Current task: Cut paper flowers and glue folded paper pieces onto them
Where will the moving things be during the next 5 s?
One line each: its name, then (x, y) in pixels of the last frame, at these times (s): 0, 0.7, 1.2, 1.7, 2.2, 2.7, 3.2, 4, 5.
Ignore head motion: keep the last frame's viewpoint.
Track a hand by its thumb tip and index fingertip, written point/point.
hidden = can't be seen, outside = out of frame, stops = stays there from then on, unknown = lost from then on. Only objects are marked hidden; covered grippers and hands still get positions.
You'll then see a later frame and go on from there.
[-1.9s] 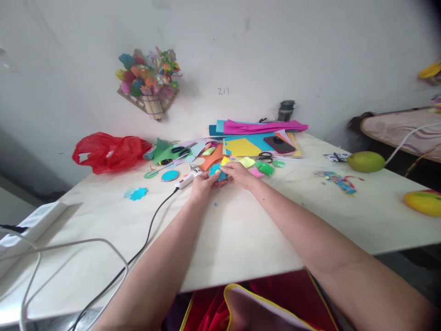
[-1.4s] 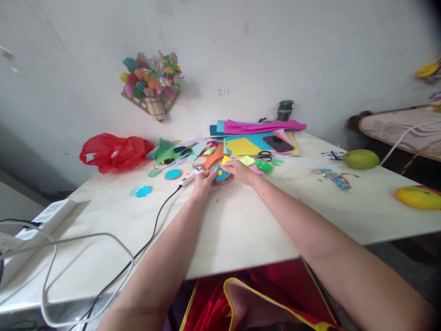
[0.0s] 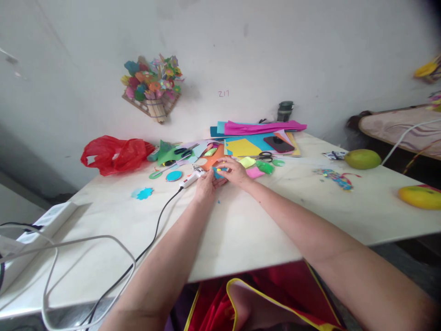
left hand: (214, 165)/(219, 169) (215, 167)/(217, 169) (216, 169)/(218, 169) (215, 169)/(218, 168) (215, 168)/(217, 170) (217, 168)/(220, 171) (216, 169)/(220, 170) (220, 168)/(223, 172) (225, 172)/(222, 176)
right hand: (218, 171)/(215, 169) (217, 174)/(213, 165) (218, 170)/(215, 167) (218, 171)/(214, 169) (219, 166)/(216, 163) (217, 172)/(215, 169) (217, 172)/(215, 170) (220, 166)/(227, 172) (220, 168)/(225, 175)

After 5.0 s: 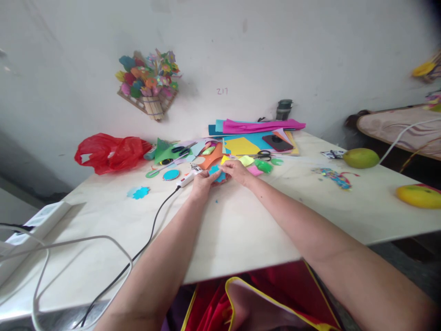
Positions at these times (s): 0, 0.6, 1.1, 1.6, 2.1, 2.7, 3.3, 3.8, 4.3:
left hand: (222, 171)/(220, 175) (215, 170)/(218, 172) (217, 176)/(215, 175) (213, 172)/(210, 172) (213, 172)/(210, 173) (212, 169)/(212, 171) stops
right hand: (218, 167)/(223, 174) (220, 162)/(224, 171) (220, 166)/(224, 171) (219, 167)/(222, 170) (216, 169)/(216, 164) stops

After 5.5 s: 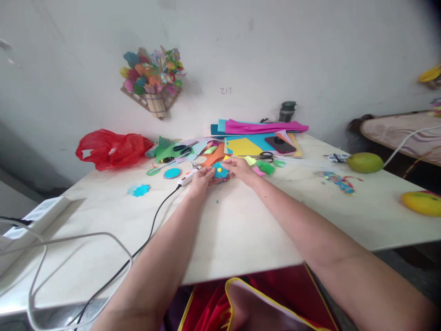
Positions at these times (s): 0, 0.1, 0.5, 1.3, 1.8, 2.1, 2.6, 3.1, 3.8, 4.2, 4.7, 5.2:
right hand: (221, 165)/(221, 166) (219, 167)/(223, 171) (218, 171)/(229, 173) (218, 172)/(227, 172) (220, 169)/(230, 172) (221, 165)/(229, 172) (220, 164)/(228, 171) (220, 166)/(224, 172) stops

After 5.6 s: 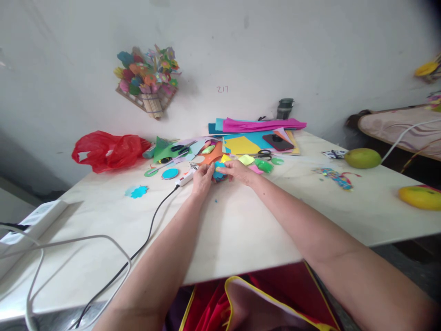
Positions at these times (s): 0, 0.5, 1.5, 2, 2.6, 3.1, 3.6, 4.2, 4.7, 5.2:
left hand: (217, 163)/(211, 173) (217, 162)/(212, 172) (217, 162)/(213, 172) (216, 162)/(211, 173) (218, 165)/(213, 173) (217, 166)/(213, 174) (217, 164)/(218, 171) (213, 164)/(217, 166) stops
right hand: (216, 170)/(223, 173) (215, 171)/(224, 173) (217, 168)/(223, 174) (215, 172)/(220, 176) (215, 174)/(219, 176) (217, 168)/(222, 173) (219, 165)/(219, 166) (215, 171)/(213, 168) (215, 170)/(213, 168) (217, 164)/(215, 163)

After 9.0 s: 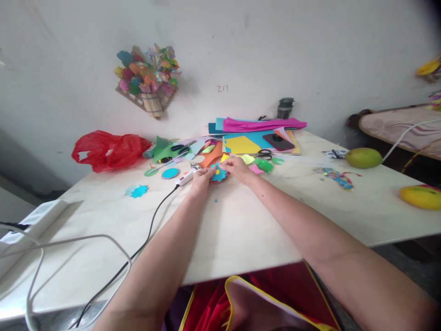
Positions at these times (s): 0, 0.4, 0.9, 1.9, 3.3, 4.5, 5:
right hand: (217, 166)/(223, 170) (218, 166)/(224, 171) (219, 165)/(226, 171) (220, 165)/(225, 171) (214, 167)/(220, 171) (221, 156)/(221, 165) (218, 165)/(229, 169)

